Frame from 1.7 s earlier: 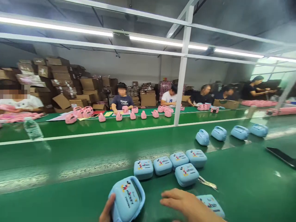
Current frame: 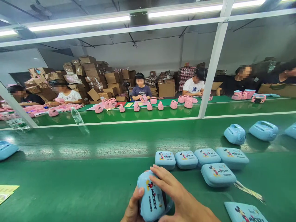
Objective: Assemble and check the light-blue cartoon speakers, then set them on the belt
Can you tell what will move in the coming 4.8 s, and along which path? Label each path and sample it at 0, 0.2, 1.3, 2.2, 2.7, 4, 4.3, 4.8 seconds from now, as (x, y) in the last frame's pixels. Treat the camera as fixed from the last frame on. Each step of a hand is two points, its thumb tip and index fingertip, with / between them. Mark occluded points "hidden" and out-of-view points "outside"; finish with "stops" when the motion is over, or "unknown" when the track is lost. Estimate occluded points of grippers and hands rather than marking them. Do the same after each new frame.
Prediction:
light-blue cartoon speaker: (154, 196) (153, 196) (151, 199) (167, 187) (169, 192) (122, 141) (115, 144) (115, 144)
light-blue cartoon speaker: (234, 134) (234, 134) (234, 134) (234, 134) (234, 134) (218, 132) (214, 130) (160, 186)
left hand: (142, 187)/(150, 176) (146, 188)/(148, 172) (153, 190)/(147, 176) (160, 211)/(153, 175) (169, 213)/(163, 181) (127, 142)/(117, 141) (126, 149)/(117, 142) (166, 191)/(154, 160)
right hand: outside/(148, 178) outside/(147, 179) outside/(153, 181) (171, 210)/(167, 178) (174, 210)/(170, 179) (215, 131)/(216, 131) (208, 127)/(206, 128) (163, 154)/(159, 149)

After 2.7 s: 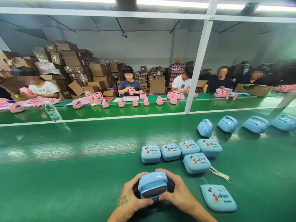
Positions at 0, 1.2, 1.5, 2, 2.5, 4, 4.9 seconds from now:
light-blue cartoon speaker: (153, 186) (108, 138) (77, 145) stops
light-blue cartoon speaker: (205, 128) (200, 127) (196, 125) (138, 183) (106, 172) (112, 175) (113, 174)
left hand: (153, 205)/(149, 176) (113, 140)/(102, 140) (111, 148)/(101, 140) (150, 186)/(140, 157) (112, 165)/(111, 161) (118, 165)/(118, 159) (119, 165)/(120, 160)
right hand: (158, 201)/(156, 173) (198, 126)/(199, 127) (192, 123)/(190, 123) (149, 150)/(146, 145) (157, 171)/(142, 155) (156, 164)/(141, 155) (156, 165)/(142, 156)

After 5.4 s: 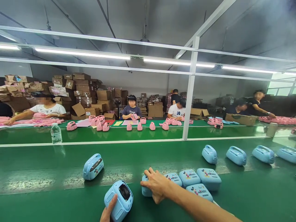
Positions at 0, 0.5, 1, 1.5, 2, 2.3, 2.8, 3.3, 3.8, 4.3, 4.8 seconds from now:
light-blue cartoon speaker: (119, 200) (122, 202) (136, 214) (138, 216) (141, 218) (142, 221) outside outside outside outside outside
light-blue Mickey front cover: (150, 183) (155, 180) (145, 210) (146, 212) (136, 218) (137, 221) outside outside outside outside outside
left hand: (120, 194)/(117, 190) (122, 198)/(122, 190) (135, 218)/(133, 191) (134, 221)/(136, 195) (129, 208)/(140, 205) (128, 211)/(139, 209) outside/(140, 202) outside/(144, 207) outside/(142, 208) outside/(142, 208) (134, 221)/(130, 201)
right hand: (158, 199)/(144, 188) (156, 187)/(148, 166) outside/(140, 196) outside/(141, 198) outside/(146, 217) outside outside outside/(147, 215) outside/(148, 216) outside/(148, 215) outside/(152, 198)

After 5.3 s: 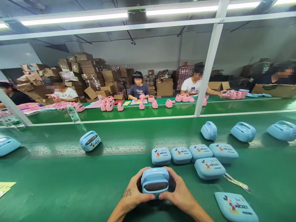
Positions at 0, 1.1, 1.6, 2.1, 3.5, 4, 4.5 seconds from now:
light-blue cartoon speaker: (155, 181) (157, 183) (154, 185) (152, 181) (151, 185) stops
light-blue Mickey front cover: (155, 192) (158, 194) (153, 196) (161, 182) (151, 196) stops
left hand: (155, 200)/(151, 170) (158, 196)/(151, 168) (145, 192)/(149, 166) (160, 199)/(146, 171) (135, 170)/(147, 170) (134, 172)/(148, 175) (133, 175)/(147, 176)
right hand: (159, 199)/(159, 172) (168, 193)/(163, 170) (160, 198)/(161, 174) (163, 174)/(161, 172) (151, 201)/(155, 170) (161, 180)/(155, 174) (165, 174)/(154, 176)

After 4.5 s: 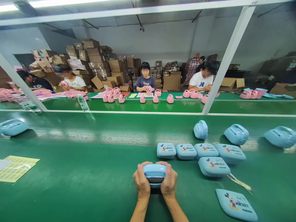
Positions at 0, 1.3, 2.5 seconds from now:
light-blue cartoon speaker: (155, 175) (157, 172) (127, 141)
light-blue Mickey front cover: (155, 185) (159, 180) (130, 144)
left hand: (139, 164)/(151, 166) (158, 179)/(148, 161) (126, 141)/(125, 141)
right hand: (169, 166)/(157, 166) (172, 159)/(160, 163) unknown

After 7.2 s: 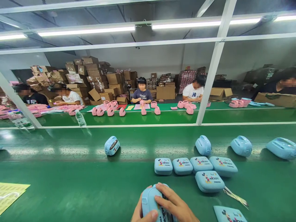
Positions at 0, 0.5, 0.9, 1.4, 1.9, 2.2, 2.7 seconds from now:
light-blue cartoon speaker: (156, 205) (154, 208) (153, 211) (153, 217) (163, 202) (164, 208) (162, 210)
light-blue Mickey front cover: (166, 208) (164, 211) (163, 214) (163, 220) (161, 210) outside outside
right hand: outside/(154, 200) (160, 221)/(153, 205) outside/(155, 206) outside/(152, 202) (175, 221)/(164, 193) outside/(166, 195) outside/(167, 191)

